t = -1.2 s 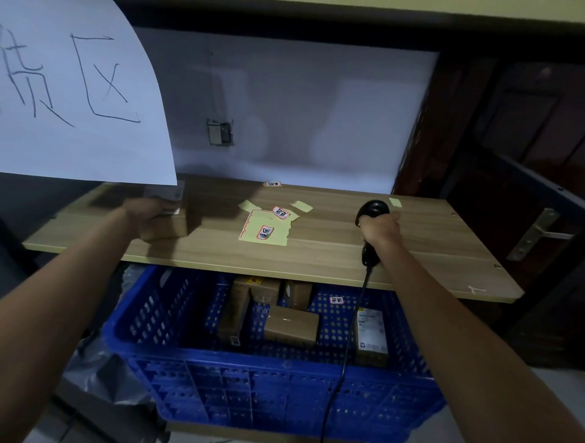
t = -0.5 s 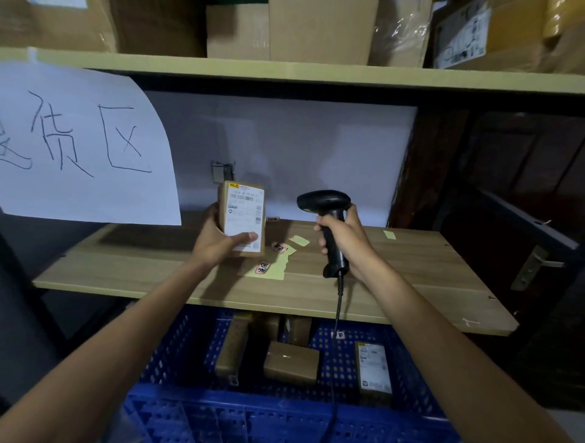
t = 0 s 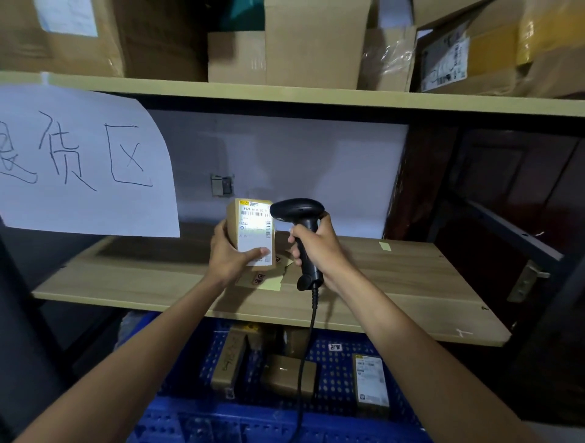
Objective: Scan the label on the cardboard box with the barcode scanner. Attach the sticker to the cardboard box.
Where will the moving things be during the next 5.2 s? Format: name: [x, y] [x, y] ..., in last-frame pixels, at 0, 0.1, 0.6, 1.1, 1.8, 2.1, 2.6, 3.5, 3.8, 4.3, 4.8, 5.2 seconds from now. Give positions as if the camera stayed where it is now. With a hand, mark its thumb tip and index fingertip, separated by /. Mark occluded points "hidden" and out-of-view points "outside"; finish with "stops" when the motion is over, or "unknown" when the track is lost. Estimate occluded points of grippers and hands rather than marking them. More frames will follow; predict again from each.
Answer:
small cardboard box with white label: [251, 233] [248, 233] [226, 232] [229, 238] [233, 242] [233, 243] [219, 246] [213, 250] [211, 252] [233, 260] [248, 269] [251, 278]
black corded barcode scanner: [304, 237] [304, 237] [305, 237] [351, 254] [364, 273] stops
red-bordered white sticker: [259, 279] [259, 279] [259, 279] [259, 279] [259, 279] [259, 279] [259, 279] [261, 277] [255, 260] [239, 264] [256, 255] [256, 266]
left hand: [268, 253]/[232, 221] [263, 252]/[229, 221] [242, 250]/[206, 221] [238, 257]/[227, 243] [241, 257]/[234, 249] [243, 258]/[231, 241] [231, 257]/[222, 254] [225, 256]/[215, 248] [218, 245]/[211, 247] [234, 242]/[224, 254] [240, 237]/[253, 258] [253, 282]/[251, 268]
right hand: [293, 231]/[300, 216] [292, 232]/[300, 216] [292, 231]/[299, 217] [340, 246]/[349, 239] [345, 258]/[371, 257] [350, 249]/[377, 257] [304, 247]/[301, 241] [259, 282]/[257, 270] [255, 257]/[254, 256] [244, 263]/[245, 254] [252, 257]/[256, 249] [261, 266]/[262, 256]

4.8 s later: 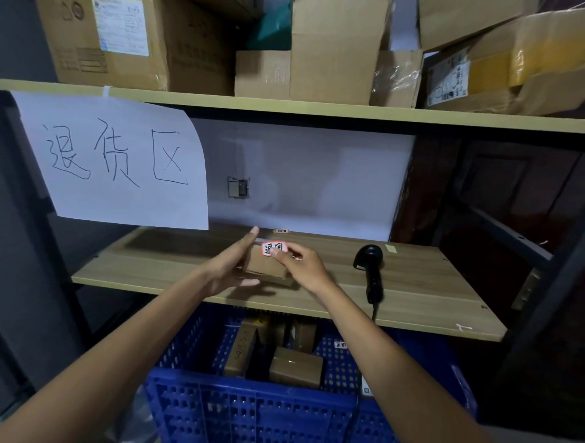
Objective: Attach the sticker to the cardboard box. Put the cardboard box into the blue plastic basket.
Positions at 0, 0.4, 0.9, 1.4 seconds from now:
small cardboard box with white label: [267, 261] [270, 268] [258, 320] [263, 345]
red-bordered white sticker: [274, 248] [275, 257] [257, 301] [265, 329]
left hand: [261, 231]/[271, 252] [273, 270]/[269, 260] [254, 317]/[254, 310] [257, 342]/[255, 332]
right hand: [271, 250]/[273, 244] [279, 257]/[280, 250] [263, 297]/[266, 296] [270, 330]/[272, 330]

